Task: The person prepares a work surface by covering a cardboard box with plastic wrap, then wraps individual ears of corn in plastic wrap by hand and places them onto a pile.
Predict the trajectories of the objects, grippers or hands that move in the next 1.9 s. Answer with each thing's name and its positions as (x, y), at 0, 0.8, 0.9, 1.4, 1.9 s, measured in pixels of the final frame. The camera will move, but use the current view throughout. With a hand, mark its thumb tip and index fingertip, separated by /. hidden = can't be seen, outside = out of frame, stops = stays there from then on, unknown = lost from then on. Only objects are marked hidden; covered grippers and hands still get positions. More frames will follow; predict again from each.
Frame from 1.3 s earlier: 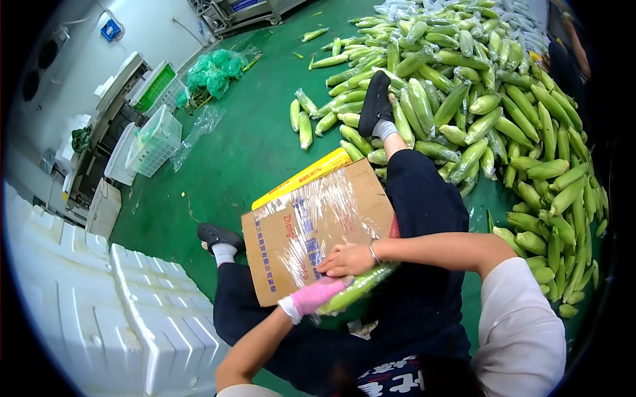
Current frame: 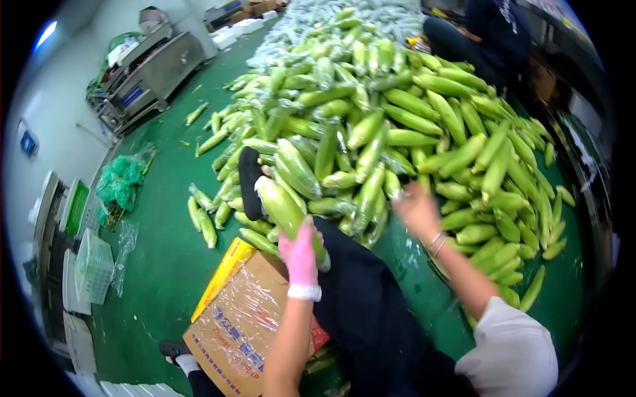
plastic-wrapped ear of corn: (290, 219) (287, 174) stops
pale green ear of corn: hidden (241, 331) (221, 345) (249, 370) (263, 353)
clear plastic wrap sheet: (245, 313) (245, 313) (245, 313) (238, 327) (251, 313)
left hand: (311, 221)/(301, 216) (242, 380)/(226, 382) (245, 372)/(226, 375) (218, 380)/(221, 378) (268, 371)/(247, 357)
right hand: (400, 211)/(410, 200) (275, 332)/(245, 316) (251, 346)/(223, 333) (274, 365)/(246, 360) (288, 309)/(288, 310)

